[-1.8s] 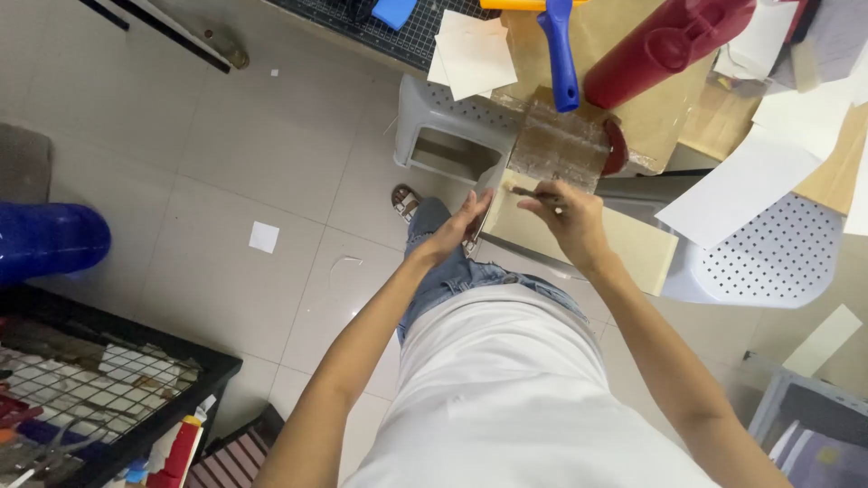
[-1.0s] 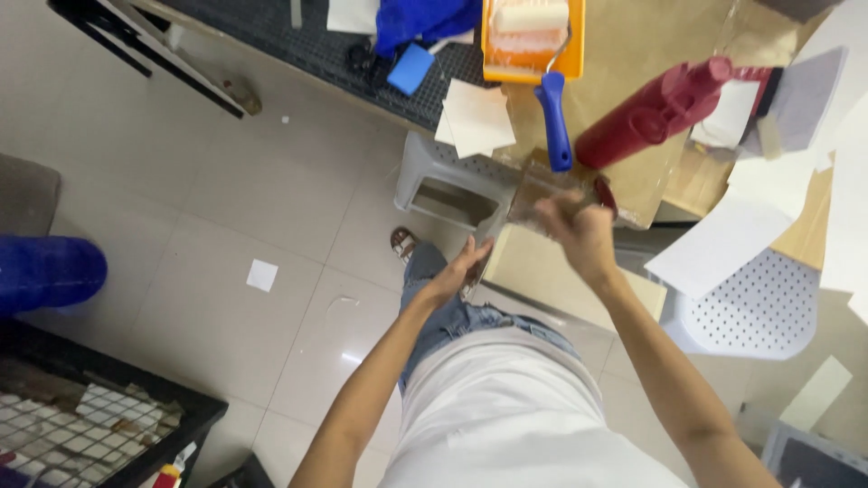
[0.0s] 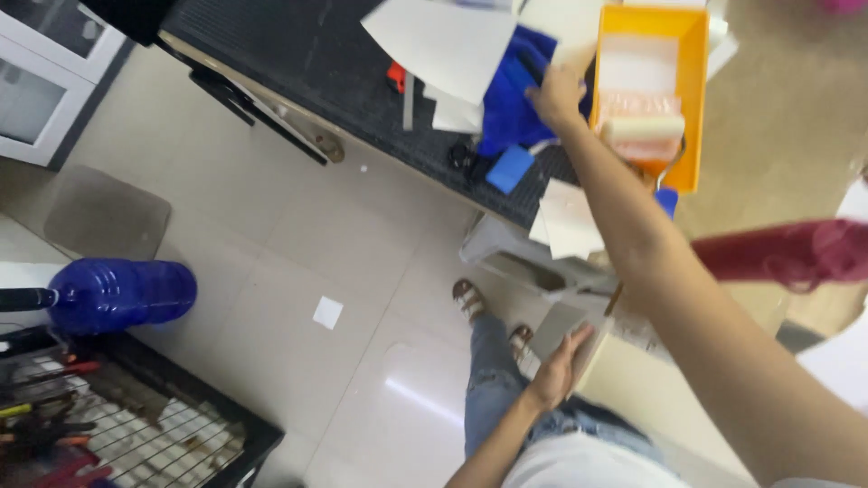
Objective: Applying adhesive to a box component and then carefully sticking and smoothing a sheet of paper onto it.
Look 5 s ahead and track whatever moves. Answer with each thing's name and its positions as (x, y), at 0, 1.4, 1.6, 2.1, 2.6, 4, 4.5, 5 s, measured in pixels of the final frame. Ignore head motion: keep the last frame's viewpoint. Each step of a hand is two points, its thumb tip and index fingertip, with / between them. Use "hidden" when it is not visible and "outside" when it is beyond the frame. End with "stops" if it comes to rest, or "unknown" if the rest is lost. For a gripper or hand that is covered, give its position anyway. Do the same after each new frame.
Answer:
blue squeegee with black felt edge: (526, 68) (579, 331) (589, 331) (590, 330) (579, 358) (586, 332) (680, 365) (680, 382)
beige cardboard box: (637, 386) (720, 416) (719, 416) (720, 417) (722, 420) (726, 427) (701, 418) (666, 405)
left hand: (565, 335)/(591, 328) (590, 340)/(582, 309) (601, 341)/(593, 308) (600, 339)/(596, 307) (591, 369)/(586, 336) (601, 344)/(592, 311) (675, 373)/(694, 339) (583, 359)/(577, 348)
right hand: (526, 89)/(548, 73) (651, 355)/(664, 326) (649, 355)/(661, 326) (652, 358)/(663, 328) (653, 358)/(666, 330) (656, 362)/(669, 332) (655, 384)/(654, 355) (695, 380)/(692, 350)

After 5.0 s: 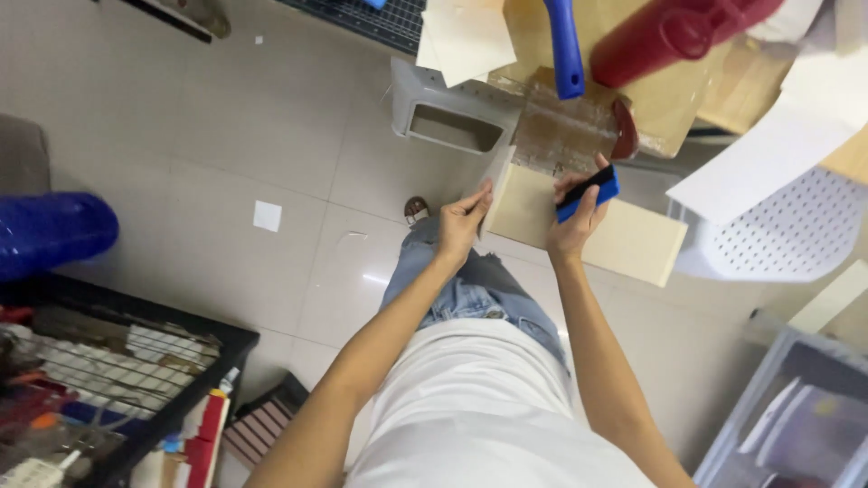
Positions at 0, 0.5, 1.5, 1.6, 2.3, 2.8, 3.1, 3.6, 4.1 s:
blue squeegee with black felt edge: (587, 192) (502, 166) (496, 181) (501, 176) (559, 165) (540, 171) (508, 171) (485, 220) (481, 237)
left hand: (494, 193)/(491, 183) (498, 193)/(490, 179) (481, 230)/(477, 241) (477, 219)/(471, 224) (511, 150)/(507, 152) (502, 162)/(511, 162) (513, 245)/(487, 202) stops
right hand: (600, 187)/(600, 157) (509, 179)/(503, 149) (500, 186)/(498, 162) (502, 185)/(507, 158) (552, 165)/(582, 146) (537, 175)/(556, 150) (512, 175)/(510, 154) (500, 222)/(486, 212) (495, 241)/(486, 229)

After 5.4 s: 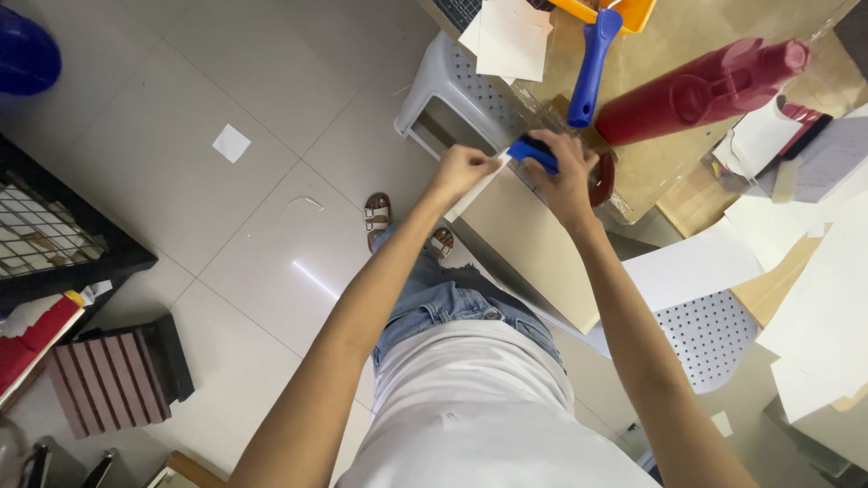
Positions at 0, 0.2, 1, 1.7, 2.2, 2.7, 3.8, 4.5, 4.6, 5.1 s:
blue squeegee with black felt edge: (533, 152) (508, 156) (503, 171) (510, 167) (522, 165) (473, 216) (458, 225) (499, 153) (466, 184) (475, 177)
beige cardboard box: (532, 244) (538, 245) (539, 237) (550, 249) (554, 245) (550, 244) (553, 245) (552, 259) stops
left hand: (502, 166)/(497, 168) (471, 150)/(497, 164) (458, 154)/(496, 164) (473, 156)/(500, 163) (492, 166)/(503, 162) (469, 212)/(457, 199) (460, 215)/(455, 199) (482, 222)/(461, 204) stops
right hand: (524, 158)/(531, 130) (505, 157)/(501, 138) (502, 182)/(505, 159) (515, 182)/(523, 154) (528, 176)/(536, 148) (489, 237)/(485, 217) (463, 237)/(462, 224) (518, 165)/(523, 140) (472, 200)/(479, 168) (495, 186)/(488, 162)

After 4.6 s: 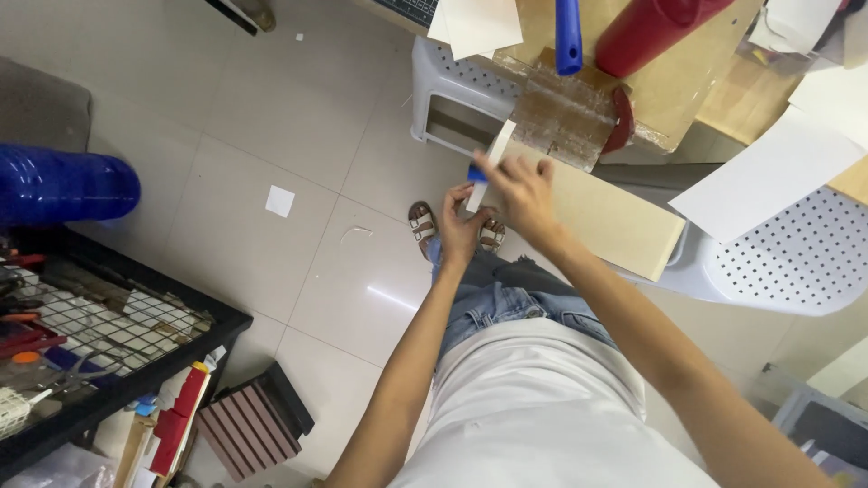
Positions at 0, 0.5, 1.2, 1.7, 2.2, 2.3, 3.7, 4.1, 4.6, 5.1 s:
blue squeegee with black felt edge: (477, 172) (485, 163) (484, 188) (471, 199) (563, 92) (572, 83) (572, 96) stops
paint roller with blue handle: (567, 31) (567, 31) (567, 31) (567, 31) (567, 31) (567, 31) outside (676, 239) (676, 250) (515, 185)
beige cardboard box: (580, 211) (578, 215) (581, 211) (586, 211) (582, 211) (585, 205) (528, 215) (556, 194) (477, 159) (484, 153)
left hand: (499, 205)/(472, 195) (499, 206)/(473, 195) (501, 204)/(474, 189) (497, 203)/(471, 189) (497, 206)/(472, 177) (499, 192)/(473, 158) (508, 251)/(507, 261) (581, 241)/(619, 238) (535, 218)/(548, 220) (517, 209)/(516, 212)
right hand: (479, 188)/(474, 156) (499, 167)/(483, 147) (496, 193)/(490, 170) (489, 203)/(483, 181) (568, 108)/(570, 87) (569, 89)/(574, 69) (612, 80)/outside (700, 308)/(703, 251) (728, 285)/(692, 256) (552, 192)/(522, 176)

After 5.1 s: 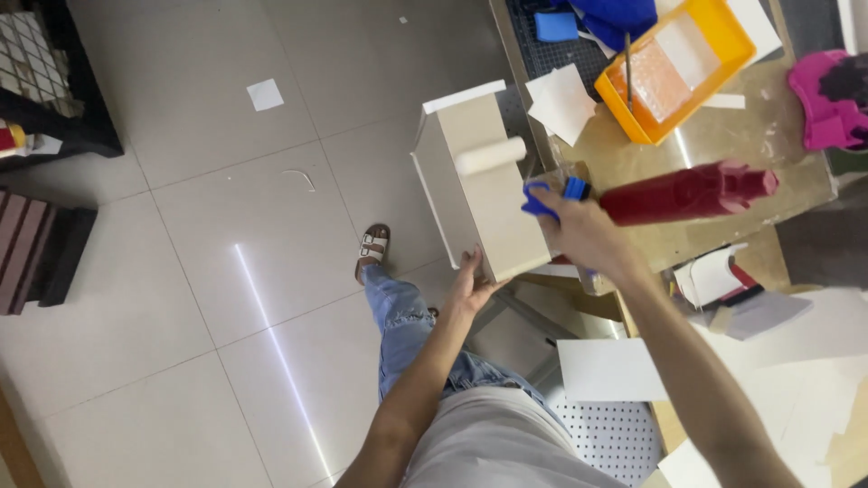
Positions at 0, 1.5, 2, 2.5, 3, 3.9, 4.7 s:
paint roller with blue handle: (529, 190) (541, 223) (554, 280) (555, 300) (546, 298) (499, 141) (504, 127)
right hand: (539, 223)/(526, 199) (552, 261)/(540, 227) (567, 330)/(557, 296) (562, 351)/(554, 318) (550, 347)/(545, 320) (505, 187)/(493, 155) (513, 174)/(503, 140)

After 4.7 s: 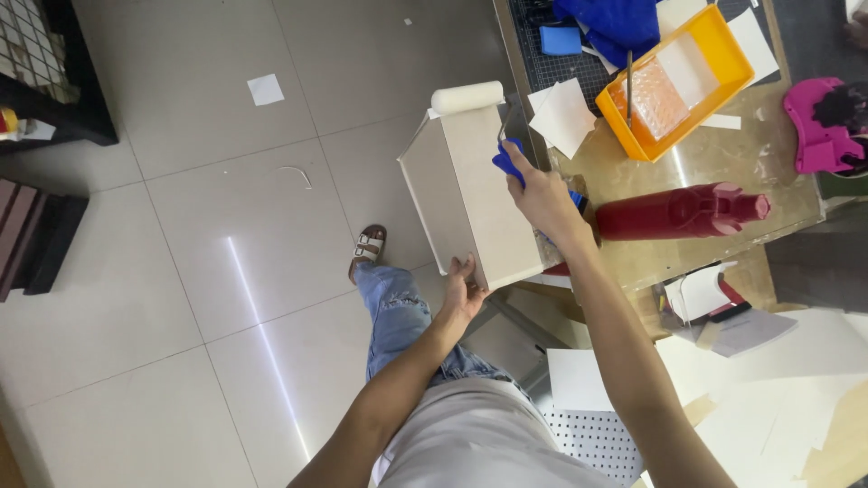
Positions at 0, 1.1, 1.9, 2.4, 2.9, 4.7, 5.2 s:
paint roller with blue handle: (503, 141) (529, 240) (566, 339) (651, 119) (647, 125) stops
beige cardboard box: (486, 192) (483, 191) (477, 189) (481, 205) (492, 229) (538, 277) (538, 277)
left hand: (474, 248)/(457, 254) (471, 247)/(456, 251) (473, 251)/(458, 254) (436, 184)/(411, 127) (460, 219)/(457, 159) (552, 434)/(552, 411) outside
right hand: (509, 189)/(501, 154) (542, 287)/(530, 253) (589, 394)/(578, 353) (610, 139)/(648, 133) (621, 358)/(648, 374) unknown

